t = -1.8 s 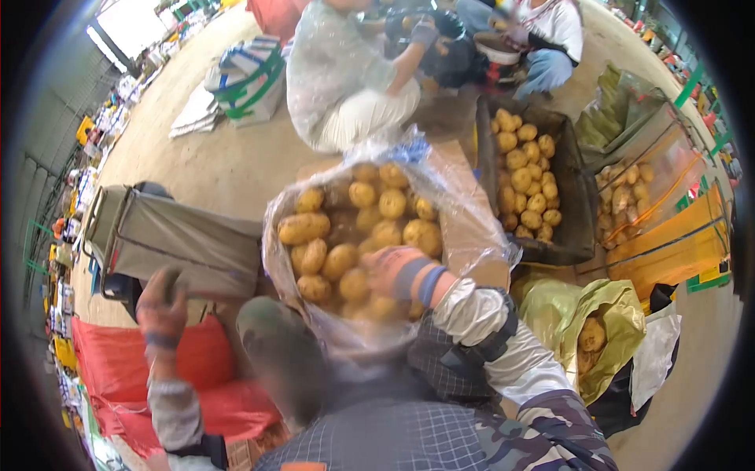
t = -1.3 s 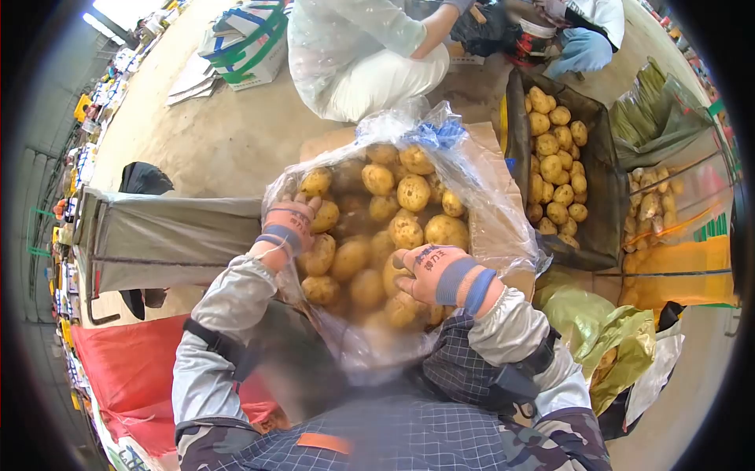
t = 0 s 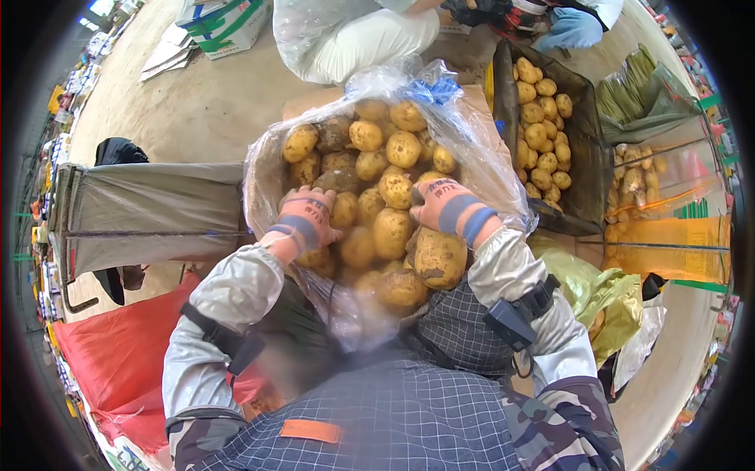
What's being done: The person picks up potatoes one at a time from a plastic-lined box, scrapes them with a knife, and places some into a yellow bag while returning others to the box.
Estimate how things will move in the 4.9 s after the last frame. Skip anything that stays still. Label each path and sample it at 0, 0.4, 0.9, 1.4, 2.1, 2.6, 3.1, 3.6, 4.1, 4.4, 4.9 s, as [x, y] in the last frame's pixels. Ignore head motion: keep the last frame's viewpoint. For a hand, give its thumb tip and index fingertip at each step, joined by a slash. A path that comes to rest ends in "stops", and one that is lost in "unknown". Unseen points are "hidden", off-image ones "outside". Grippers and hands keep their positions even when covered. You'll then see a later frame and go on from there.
smooth oblong potato: [343, 210] [338, 219] [335, 240] [329, 236] [370, 259] stops
oval yellow potato: [300, 144] [300, 144] [300, 144] [300, 144] [300, 144] [300, 144] [296, 140] [298, 171] [287, 211] [287, 211] hidden
left hand: [341, 230]/[328, 197] [331, 237]/[324, 196] [340, 295]/[342, 265] [288, 252]/[291, 238] [315, 245]/[313, 223] [302, 223]/[295, 210] [304, 156]/[303, 127] [269, 162]/[263, 142] [278, 165]/[277, 149] [296, 184]/[295, 165] [332, 204]/[344, 197]
right hand: [413, 209]/[419, 196] [411, 204]/[419, 185] [386, 249]/[375, 238] [328, 266]/[321, 235] [353, 204]/[348, 193] [337, 221]/[322, 209] [334, 218]/[326, 212] [338, 222]/[325, 214] [342, 179]/[322, 164] [333, 156]/[322, 150] [445, 177]/[445, 139]

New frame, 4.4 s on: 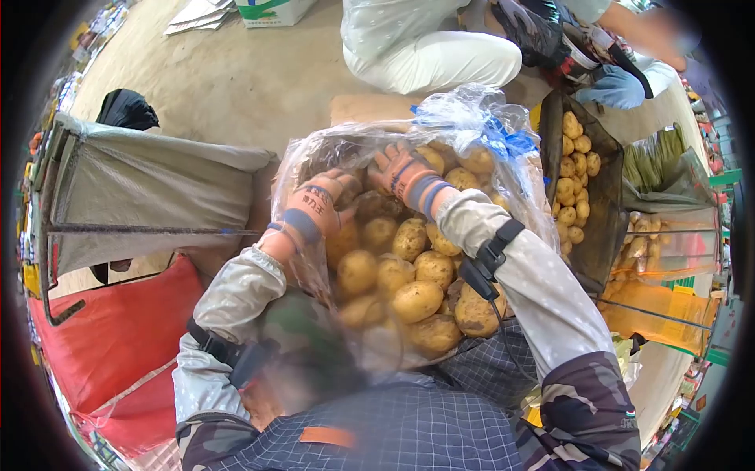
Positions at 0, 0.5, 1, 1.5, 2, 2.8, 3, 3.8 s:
knife: hidden hidden hidden [558, 218] [531, 209] [529, 206] [530, 206] [532, 212]
left hand: [354, 207]/[354, 185] [381, 233]/[394, 227] [419, 225]/[423, 196] [363, 211]/[356, 185] [380, 217]/[367, 182] [379, 260]/[400, 220] [374, 259]/[398, 218] [378, 254]/[402, 216]
right hand: [391, 180]/[378, 169] [516, 241]/[525, 204] [492, 190]/[514, 188] [550, 233]/[536, 223] [518, 252]/[516, 234] [518, 257]/[523, 230] [520, 255]/[523, 229] [522, 257]/[531, 232]

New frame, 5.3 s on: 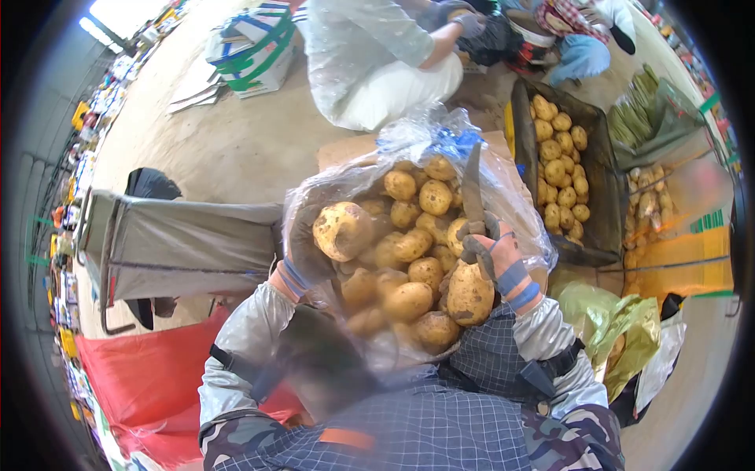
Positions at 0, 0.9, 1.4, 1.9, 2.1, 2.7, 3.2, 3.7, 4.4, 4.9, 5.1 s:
knife: [473, 200] [442, 205] [423, 208] [432, 180] [438, 174] [413, 197] [422, 189] [420, 198] [427, 195] [433, 192] [435, 179]
dark rotten potato: [372, 228] [372, 228] [372, 228] [372, 228] [372, 228] [372, 228] [365, 216] [242, 253] [149, 461] hidden hidden
left hand: [308, 200]/[355, 205] [138, 450]/[142, 449] [254, 307]/[249, 286] [362, 246]/[357, 215] [365, 246]/[356, 216] [370, 246]/[365, 215] [361, 224]/[353, 194] [215, 288]/[226, 256] outside/[139, 466] [131, 425]/[118, 410] [269, 319]/[263, 297]
right hand: [470, 232]/[469, 218] [431, 220]/[428, 214] [422, 242]/[428, 228] [436, 219]/[438, 206] [442, 212]/[440, 201] [423, 228]/[430, 209] [427, 218]/[433, 201] [424, 227]/[428, 208] [446, 204]/[448, 190] [428, 227]/[437, 213] [439, 217]/[446, 199]

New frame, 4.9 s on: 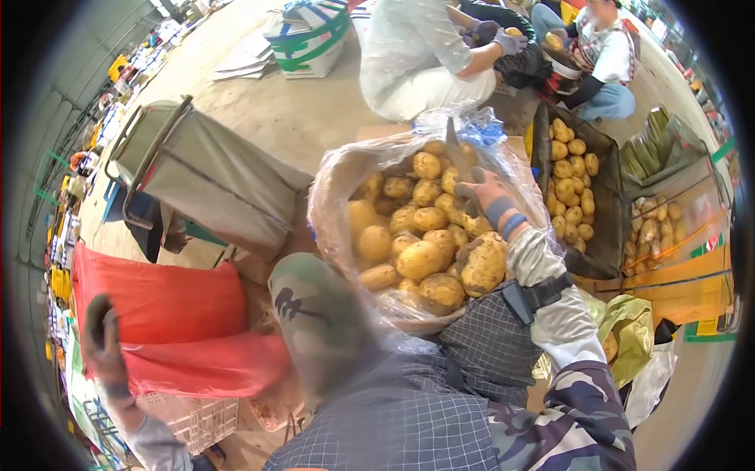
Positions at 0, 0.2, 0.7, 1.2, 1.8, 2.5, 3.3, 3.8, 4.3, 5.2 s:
knife: [459, 159] [462, 153] [481, 146] [479, 138] [478, 131] [484, 136] [488, 150] [496, 143] [493, 151] [505, 151]
clear plastic liner with blue tape: [425, 224] [425, 224] [431, 211] [430, 217] [433, 208] [440, 208] [428, 223] stops
dark rotten potato: hidden hidden [399, 155] hidden hidden hidden [158, 233] [111, 393] hidden hidden
left hand: [111, 315]/[102, 296] [302, 223]/[302, 205] [368, 142]/[356, 128] [392, 182]/[398, 172] [417, 172]/[420, 148] [417, 176]/[419, 147] [107, 255]/[121, 228] [99, 399]/[103, 397] [163, 267]/[160, 244] [392, 199]/[391, 172]
right hand: [452, 184]/[459, 180] [461, 183]/[468, 174] [478, 171]/[480, 170] [440, 214]/[443, 193] [475, 149]/[487, 135] [481, 156]/[493, 145] [481, 162]/[494, 148] [494, 170]/[507, 161] [476, 183]/[482, 176] [495, 190]/[500, 171]

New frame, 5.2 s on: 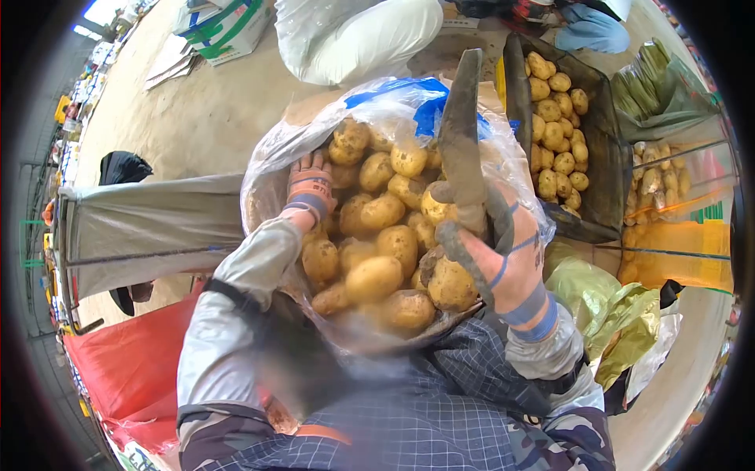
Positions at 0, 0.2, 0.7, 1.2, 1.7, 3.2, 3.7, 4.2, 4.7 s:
knife: [462, 150] [474, 141] [444, 141] [451, 135] [404, 178] [366, 225] [354, 249] [404, 227] [392, 208]
yellow potato with a rotten end: hidden hidden hidden [337, 173] [338, 232] [325, 267] [321, 265] [337, 266] [338, 266]
left hand: [333, 197]/[325, 162] [351, 184]/[335, 154] [355, 187]/[337, 154] [342, 178]/[331, 169] [303, 266]/[353, 224] [303, 254]/[327, 244] [295, 248]/[330, 244] [346, 295]/[338, 250] [343, 301]/[331, 224]
right hand: [447, 232]/[456, 184] [461, 225]/[470, 182] [445, 230]/[455, 183] [454, 219]/[467, 170] [417, 238]/[425, 192] [399, 237]/[396, 229] [395, 259]/[386, 249] [403, 241]/[408, 219] [380, 264]/[377, 224]

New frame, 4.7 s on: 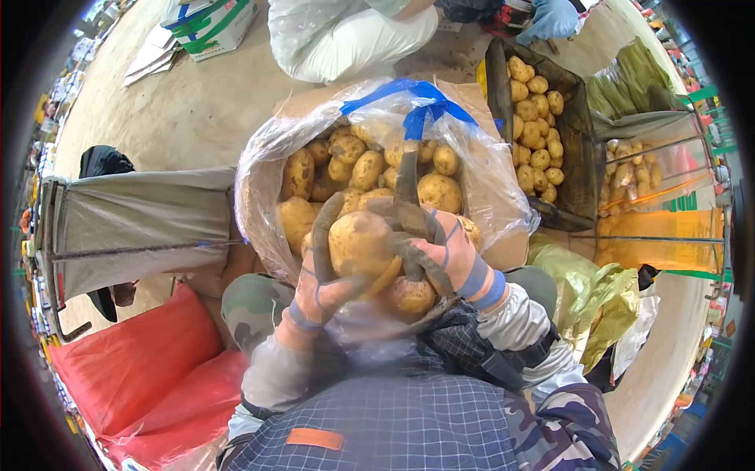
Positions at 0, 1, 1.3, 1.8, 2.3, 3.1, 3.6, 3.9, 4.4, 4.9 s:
knife: [407, 191] [384, 234] [387, 236] [387, 227] [384, 252] [378, 266] [385, 254] [387, 204] [384, 233] [417, 183]
yellow potato with a rotten end: [361, 244] [355, 243] [354, 242] [355, 232] [360, 237] [364, 242] [359, 237] [349, 234] [344, 230] [354, 236]
left hand: [370, 277]/[351, 205] [367, 275]/[361, 253] [365, 277]/[358, 254] [369, 263]/[340, 204] [377, 267]/[341, 207] [375, 270]/[352, 210] [368, 267]/[345, 207] [347, 259]/[329, 211] [357, 249]/[324, 210] [376, 264]/[322, 198]
right hand: [399, 242]/[391, 207] [409, 269]/[405, 255] [411, 268]/[400, 257] [412, 255]/[394, 240] [403, 267]/[407, 255] [416, 268]/[400, 260] [411, 259]/[401, 248] [399, 232]/[398, 193] [401, 241]/[406, 224] [403, 236]/[380, 208]

